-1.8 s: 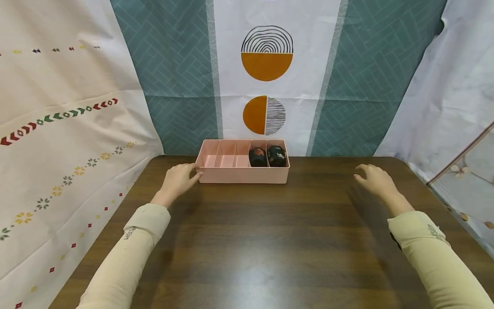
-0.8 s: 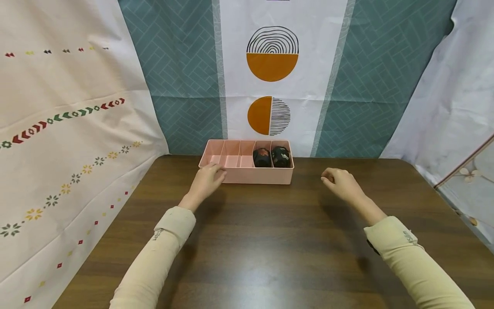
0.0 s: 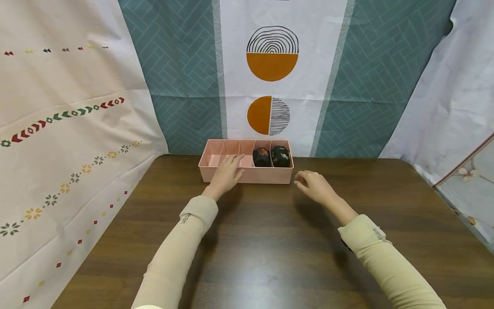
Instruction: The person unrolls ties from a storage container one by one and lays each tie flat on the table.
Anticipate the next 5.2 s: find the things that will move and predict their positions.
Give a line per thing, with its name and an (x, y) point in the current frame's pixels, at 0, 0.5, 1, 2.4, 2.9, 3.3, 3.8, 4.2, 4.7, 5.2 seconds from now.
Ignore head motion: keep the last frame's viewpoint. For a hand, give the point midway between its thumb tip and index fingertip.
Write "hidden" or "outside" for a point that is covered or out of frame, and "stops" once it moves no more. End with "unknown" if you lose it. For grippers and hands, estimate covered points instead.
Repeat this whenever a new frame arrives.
left hand: (242, 162) (250, 165) (253, 171) stops
right hand: (293, 181) (281, 182) (274, 175) (262, 152) (254, 154) (254, 156) (256, 159) stops

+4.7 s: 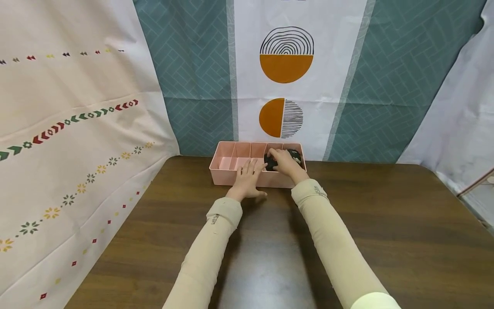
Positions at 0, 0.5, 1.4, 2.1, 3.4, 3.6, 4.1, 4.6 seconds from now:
dark tie with orange flowers: (271, 161) (271, 161) (273, 157) (274, 151) (283, 156) (282, 158) (286, 163) (288, 169)
right hand: (268, 163) (269, 162) (271, 155) (272, 147) (282, 154) (282, 156) (285, 161) (287, 168)

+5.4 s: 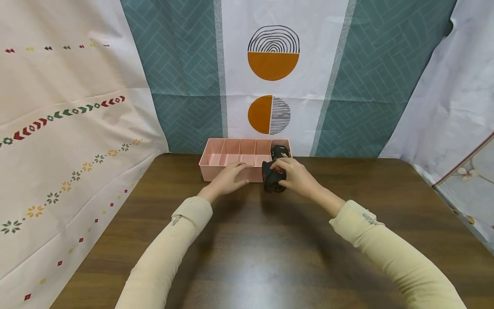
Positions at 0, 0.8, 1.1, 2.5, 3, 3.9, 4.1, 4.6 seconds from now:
dark tie with orange flowers: (273, 176) (269, 198) (268, 204) (265, 208) (264, 208) (270, 209) stops
left hand: (248, 174) (257, 189) (261, 195) (253, 207) (249, 213) (257, 214) stops
right hand: (272, 176) (269, 196) (266, 202) (268, 203) (269, 204) (275, 207) stops

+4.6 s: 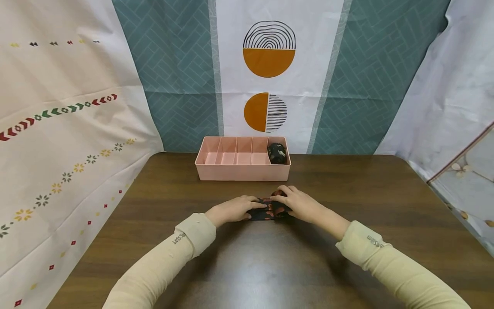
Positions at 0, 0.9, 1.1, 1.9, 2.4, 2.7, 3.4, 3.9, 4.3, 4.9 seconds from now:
left hand: (257, 212) (255, 214) (253, 214) (249, 216) (249, 216) (248, 216) (241, 215) (237, 214) stops

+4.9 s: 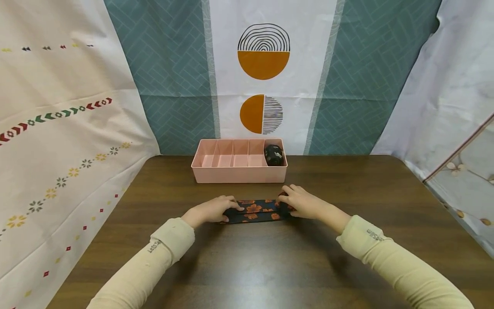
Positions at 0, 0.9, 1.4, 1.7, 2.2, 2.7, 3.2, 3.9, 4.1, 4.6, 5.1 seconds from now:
right hand: (281, 209) (285, 206) (289, 206) (291, 208) (292, 207) (296, 206) (298, 205) (300, 205) (302, 206) (306, 208) (307, 208)

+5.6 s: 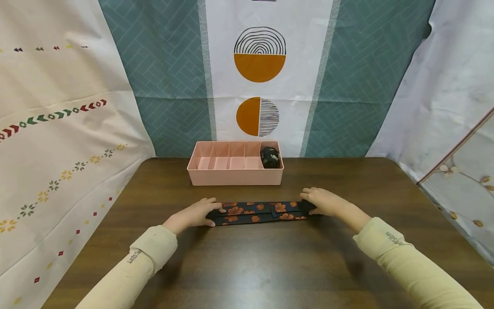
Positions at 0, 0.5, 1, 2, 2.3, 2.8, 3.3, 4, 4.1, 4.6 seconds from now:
right hand: (303, 208) (305, 209) (310, 210) (312, 211) (314, 211) (318, 212) (322, 210) (326, 210) stops

